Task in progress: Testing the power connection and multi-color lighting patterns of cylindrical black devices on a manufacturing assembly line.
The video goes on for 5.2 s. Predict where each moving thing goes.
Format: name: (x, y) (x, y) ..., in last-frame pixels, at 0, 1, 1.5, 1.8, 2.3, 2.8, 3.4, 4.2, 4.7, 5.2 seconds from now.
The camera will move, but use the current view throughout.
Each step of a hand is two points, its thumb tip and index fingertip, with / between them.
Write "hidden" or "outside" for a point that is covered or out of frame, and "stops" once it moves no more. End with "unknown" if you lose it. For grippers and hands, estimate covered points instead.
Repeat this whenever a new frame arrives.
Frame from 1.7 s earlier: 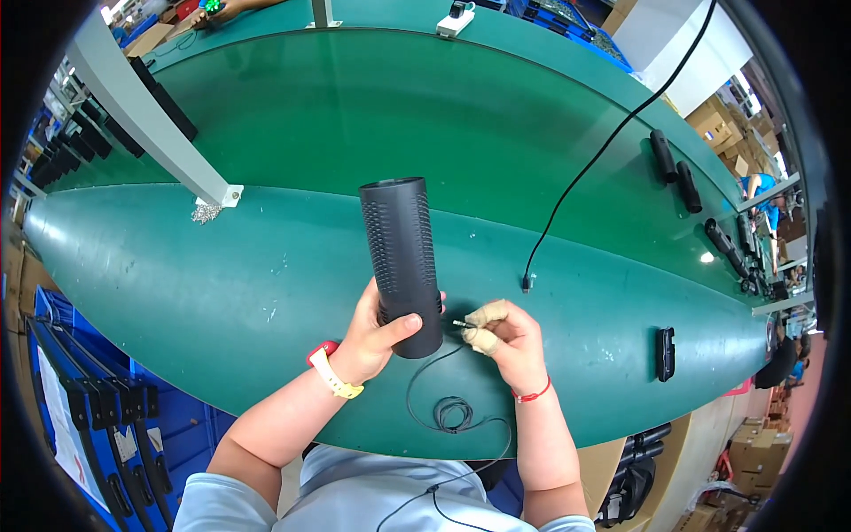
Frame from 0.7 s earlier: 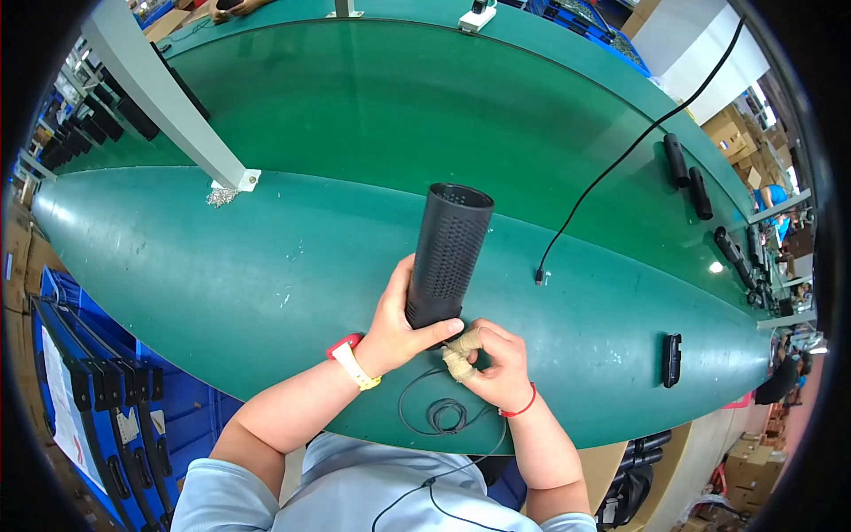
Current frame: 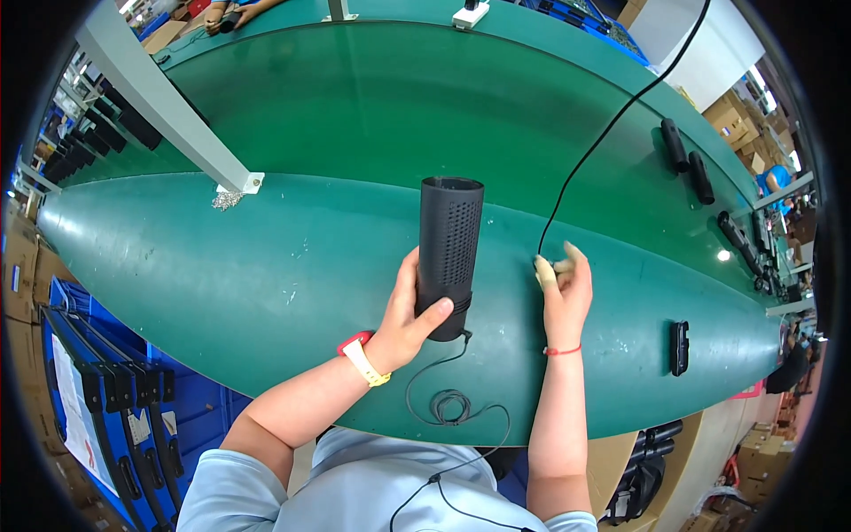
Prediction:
black perforated cylindrical device: (448, 257) (431, 253) (447, 258) (421, 232) (453, 246) (468, 256) (489, 347) (494, 350) (498, 346) (492, 352)
black USB power cable: (620, 114) (675, 213) (644, 192) (576, 144) (558, 152) (554, 123) (564, 141) (572, 154) (518, 190) (539, 188)
left hand: (449, 305)/(433, 251) (442, 303)/(411, 244) (438, 317)/(421, 241) (432, 292)/(403, 224) (450, 324)/(429, 236) (461, 333)/(434, 246) (456, 337)/(466, 291) (457, 335)/(476, 297) unknown
right hand: (552, 265)/(552, 266) (471, 319)/(477, 311) (483, 302)/(486, 288) (498, 293)/(492, 283) (492, 300)/(475, 304) (489, 298)/(470, 297) stops

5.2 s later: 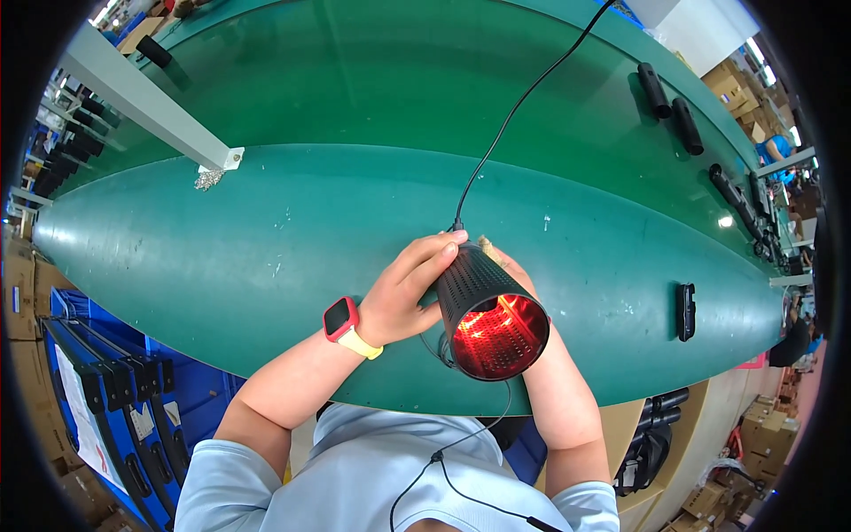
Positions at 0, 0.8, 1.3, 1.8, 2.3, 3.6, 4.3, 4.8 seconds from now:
black perforated cylindrical device: (488, 309) (488, 310) (493, 320) (490, 319) (489, 319) (420, 239) (473, 379) (488, 352)
black USB power cable: (516, 106) (531, 93) (531, 86) (530, 83) (529, 85) (516, 23) (570, 89) (546, 62)
left hand: (450, 294)/(465, 245) (453, 296)/(467, 246) (453, 298)/(471, 257) (452, 300)/(470, 249) (452, 304)/(470, 254) (453, 305)/(405, 226) (468, 330)/(476, 309) (465, 324)/(475, 284)

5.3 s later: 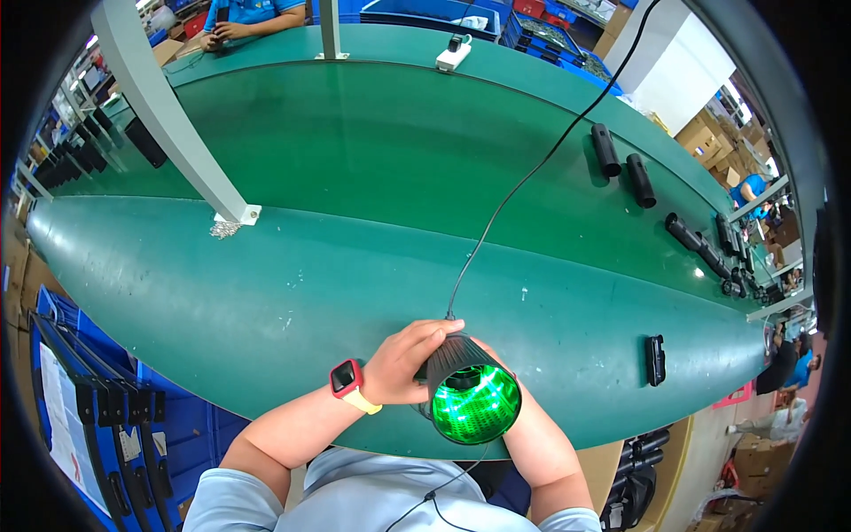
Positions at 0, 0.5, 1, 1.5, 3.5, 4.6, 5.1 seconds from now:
black perforated cylindrical device: (469, 386) (400, 302) (417, 292) (393, 302) (326, 143) stops
black USB power cable: (541, 164) (531, 167) (627, 223) (603, 134) stops
thin coiled audio cable: (424, 410) (424, 410) (424, 410) (425, 414) (519, 407) stops
left hand: (444, 374)/(457, 324) (436, 358)/(415, 288) (421, 331)/(427, 281) (403, 350)/(408, 278) unknown
right hand: (461, 350)/(436, 338) (465, 332)/(447, 322) (486, 315)/(469, 304) (483, 350)/(480, 339) outside outside (506, 524)/(494, 516)

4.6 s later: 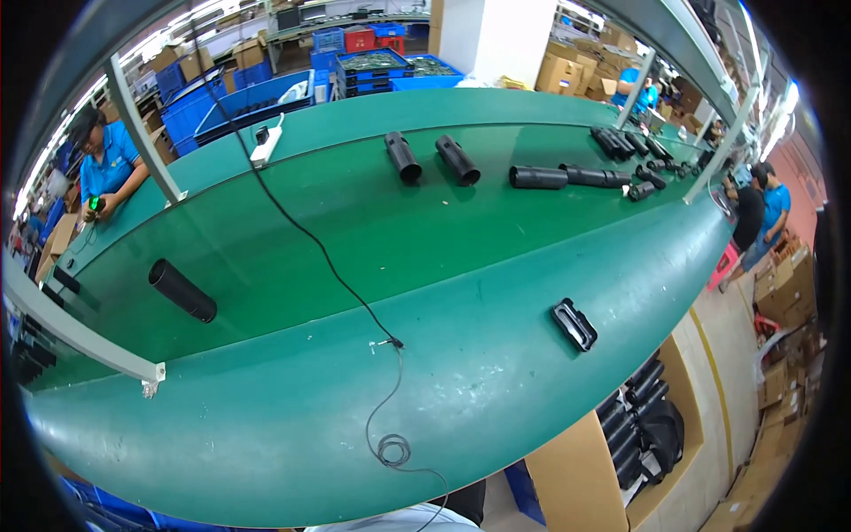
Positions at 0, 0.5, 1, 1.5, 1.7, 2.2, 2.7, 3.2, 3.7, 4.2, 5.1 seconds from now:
black perforated cylindrical device: (537, 177) (537, 177) (537, 177) (552, 187) (550, 194) (519, 268) (300, 379) (280, 368) (287, 368) (277, 374) (260, 365)
black USB power cable: (273, 199) (273, 199) (273, 199) (273, 199) (273, 199) (273, 199) (273, 199) (256, 253) (275, 272) (297, 276) (324, 257)
thin coiled audio cable: (392, 450) (392, 450) (392, 450) (392, 450) (392, 450) (392, 450) (392, 450) (398, 474) (369, 489) (374, 490) (376, 492)
left hand: (230, 504)/(247, 503) (244, 491)/(263, 491) (270, 493)/(286, 496) outside outside (262, 494)/(271, 472) (303, 396)/(324, 372) (279, 386)/(294, 352) (303, 400)/(299, 360) (309, 403)/(285, 363) (294, 383)/(265, 359)
right hand: outside outside (548, 212)/(541, 182) (551, 177)/(542, 160) (552, 193)/(542, 173) (529, 295)/(530, 273) (383, 385)/(373, 372) (370, 379)/(365, 369) (345, 424)/(338, 407) (341, 440)/(337, 430) (379, 415)/(349, 387)

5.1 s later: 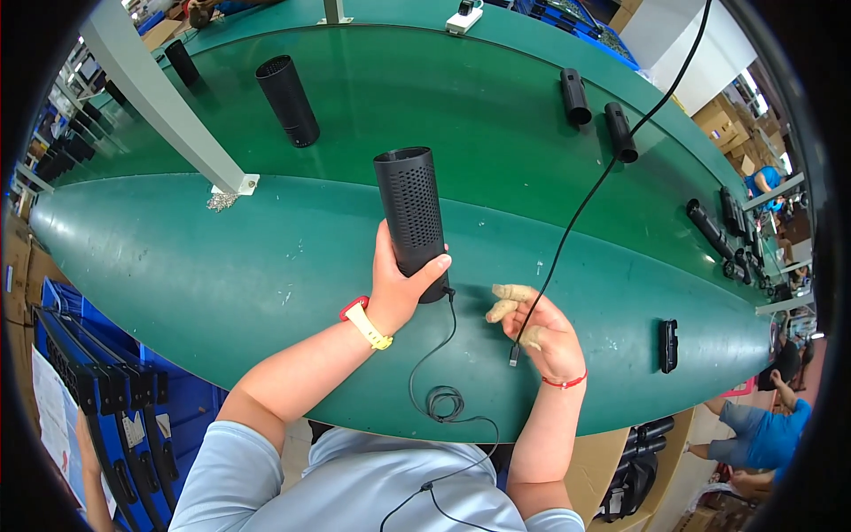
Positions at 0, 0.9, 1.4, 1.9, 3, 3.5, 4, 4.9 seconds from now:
black perforated cylindrical device: (414, 223) (422, 229) (433, 242) (450, 247) (473, 248) (482, 348) (480, 353) (484, 373)
black USB power cable: (609, 168) (639, 187) (715, 280) (683, 228) (592, 82) (572, 129) (564, 132) (585, 130)
left hand: (443, 260)/(415, 219) (448, 263)/(423, 222) (453, 289)/(434, 232) (470, 306)/(442, 230) (465, 332)/(439, 237) (464, 340)/(483, 291) (464, 341)/(483, 296) unknown
right hand: (519, 330)/(500, 289) (470, 357)/(462, 344) (480, 318)/(486, 307) (496, 299)/(503, 281) (491, 297)/(476, 283) (498, 300)/(489, 282) (494, 301)/(480, 289) (490, 323)/(470, 319)

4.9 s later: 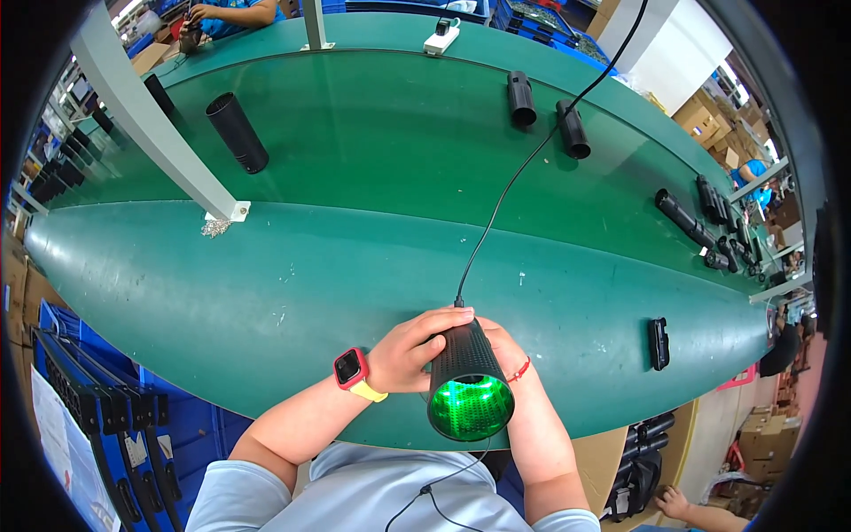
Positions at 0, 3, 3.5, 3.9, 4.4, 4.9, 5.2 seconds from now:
black USB power cable: (541, 145) (528, 152) (526, 153) (525, 153) (532, 158) (525, 155) (525, 153)

